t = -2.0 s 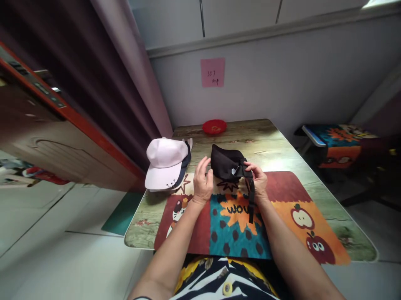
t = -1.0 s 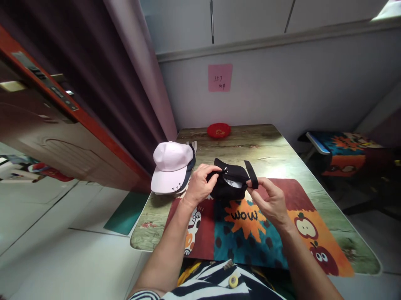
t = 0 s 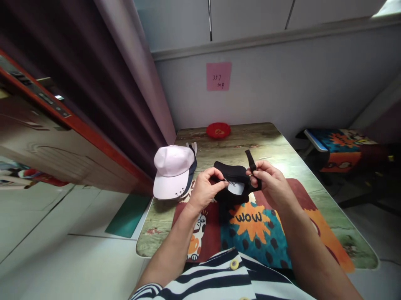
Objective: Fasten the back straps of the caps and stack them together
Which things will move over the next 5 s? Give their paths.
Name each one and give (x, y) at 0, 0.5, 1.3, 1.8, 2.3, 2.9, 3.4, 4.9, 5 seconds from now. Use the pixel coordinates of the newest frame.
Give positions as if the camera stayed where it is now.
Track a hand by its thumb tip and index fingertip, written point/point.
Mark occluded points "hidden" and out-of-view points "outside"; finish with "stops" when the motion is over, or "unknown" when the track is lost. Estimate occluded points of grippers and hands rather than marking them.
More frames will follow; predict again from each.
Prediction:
left hand: (229, 182)/(222, 181) (235, 186)/(232, 184) (234, 185)/(236, 179) (227, 183)/(224, 175) (228, 183)/(224, 174) (229, 184)/(227, 176) (230, 189)/(228, 179) (225, 187)/(224, 183) (225, 188)/(224, 187)
right hand: (251, 171)/(254, 170) (234, 183)/(238, 187) (234, 175)/(239, 181) (241, 171)/(238, 173) (233, 179)/(236, 186) (233, 181)/(234, 187) (234, 185)/(235, 190) (229, 196)/(224, 180) (227, 197)/(224, 179)

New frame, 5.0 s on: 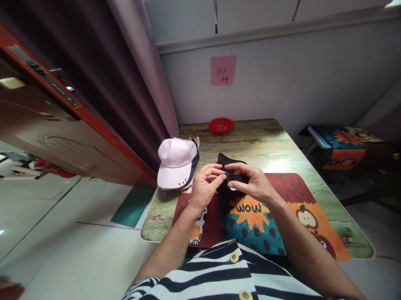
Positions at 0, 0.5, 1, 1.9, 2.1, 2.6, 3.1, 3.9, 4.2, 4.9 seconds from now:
black baseball cap: (230, 173) (231, 175) (233, 176) (235, 179) (235, 180) (234, 186) (231, 191) (235, 189) stops
left hand: (226, 176)/(225, 176) (230, 176)/(225, 177) (231, 176)/(226, 176) (239, 181)/(236, 171) (236, 176)/(233, 175) (232, 182)/(227, 180) (232, 181)/(229, 180) (238, 190)/(235, 186) (240, 189)/(235, 186) (239, 187)/(235, 183)
right hand: (228, 184)/(225, 168) (227, 180)/(225, 172) (230, 181)/(231, 174) (239, 182)/(238, 170) (240, 185)/(239, 170) (245, 181)/(242, 174) (231, 185)/(227, 178) (248, 181)/(250, 177) (253, 175)/(247, 178) (244, 185)/(246, 191)

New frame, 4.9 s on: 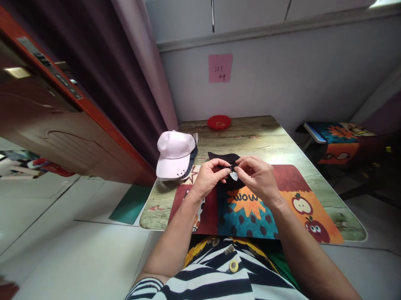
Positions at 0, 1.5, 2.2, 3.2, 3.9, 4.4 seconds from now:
left hand: (232, 170)/(229, 168) (230, 174)/(233, 173) (232, 177)/(233, 175) (227, 169)/(223, 166) (227, 170)/(226, 171) (221, 168)/(219, 167)
right hand: (237, 168)/(240, 173) (239, 174)/(243, 179) (239, 177)/(242, 182) (230, 171)/(229, 165) (229, 173)/(228, 166) (235, 170)/(234, 166)

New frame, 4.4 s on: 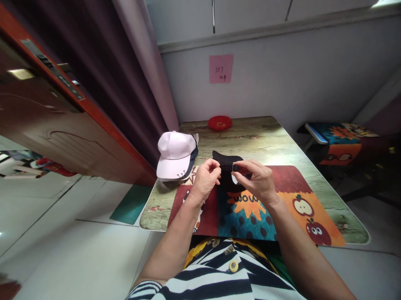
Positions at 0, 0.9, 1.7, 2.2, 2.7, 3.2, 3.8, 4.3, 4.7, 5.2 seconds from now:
black baseball cap: (230, 171) (229, 171) (229, 172) (228, 172) (232, 172) (237, 173) (235, 167) (260, 136) (283, 148) (282, 157)
left hand: (222, 169)/(219, 168) (226, 166)/(219, 169) (227, 167)/(230, 165) (222, 167)/(221, 168) (203, 171)/(204, 157) (216, 169)/(226, 167) (218, 154)/(221, 153) (219, 156)/(225, 157) (224, 172)/(224, 174) (223, 173)/(223, 173)
right hand: (236, 171)/(234, 167) (230, 172)/(230, 166) (228, 171)/(228, 164) (236, 168)/(237, 169) (262, 166)/(258, 160) (254, 174)/(251, 172) (260, 169)/(250, 172) (274, 158)/(273, 154) (293, 163)/(296, 161) (296, 171)/(299, 173)

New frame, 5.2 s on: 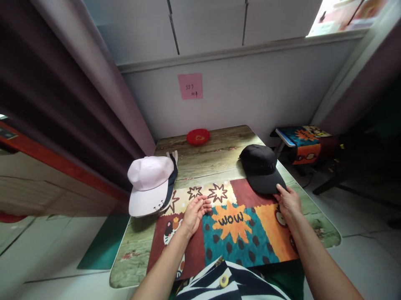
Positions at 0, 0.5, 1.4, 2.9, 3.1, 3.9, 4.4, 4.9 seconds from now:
pink baseball cap: (150, 184) (150, 184) (148, 186) (207, 213) (203, 213) (212, 214) (214, 209) (208, 171)
left hand: (205, 199)/(206, 198) (207, 202)/(207, 202) (141, 167)/(142, 165) (177, 189)/(189, 183) (180, 187)/(187, 187) (169, 197)/(193, 184) (172, 183)/(195, 180) (181, 160)/(180, 158)
right hand: (274, 183)/(278, 183) (267, 185)/(271, 181) (255, 193)/(254, 189) (227, 173)/(217, 172) (239, 183)/(221, 184) (227, 191)/(214, 189) (242, 177)/(232, 176) (233, 154)/(233, 151)

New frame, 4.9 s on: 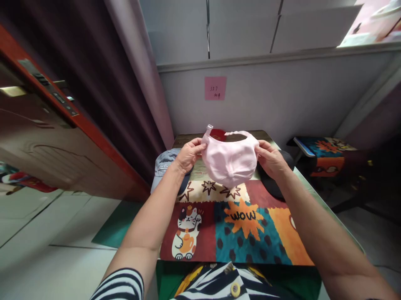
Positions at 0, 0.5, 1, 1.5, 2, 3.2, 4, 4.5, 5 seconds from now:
pink baseball cap: (230, 160) (228, 181) (227, 184) (229, 184) stops
left hand: (208, 146)/(206, 145) (211, 185)/(213, 183) (219, 191)/(222, 187) (224, 189)/(226, 187) (223, 192)/(226, 187) (226, 192)/(226, 185) (230, 192)/(225, 187) (230, 196)/(227, 189) (229, 199)/(228, 191)
right hand: (256, 148)/(255, 145) (250, 183)/(249, 177) (235, 193)/(238, 190) (227, 190)/(226, 184) (237, 185)/(237, 189) (228, 185)/(228, 190) (228, 186)/(229, 191) (229, 191)/(229, 195) (229, 192)/(230, 198)

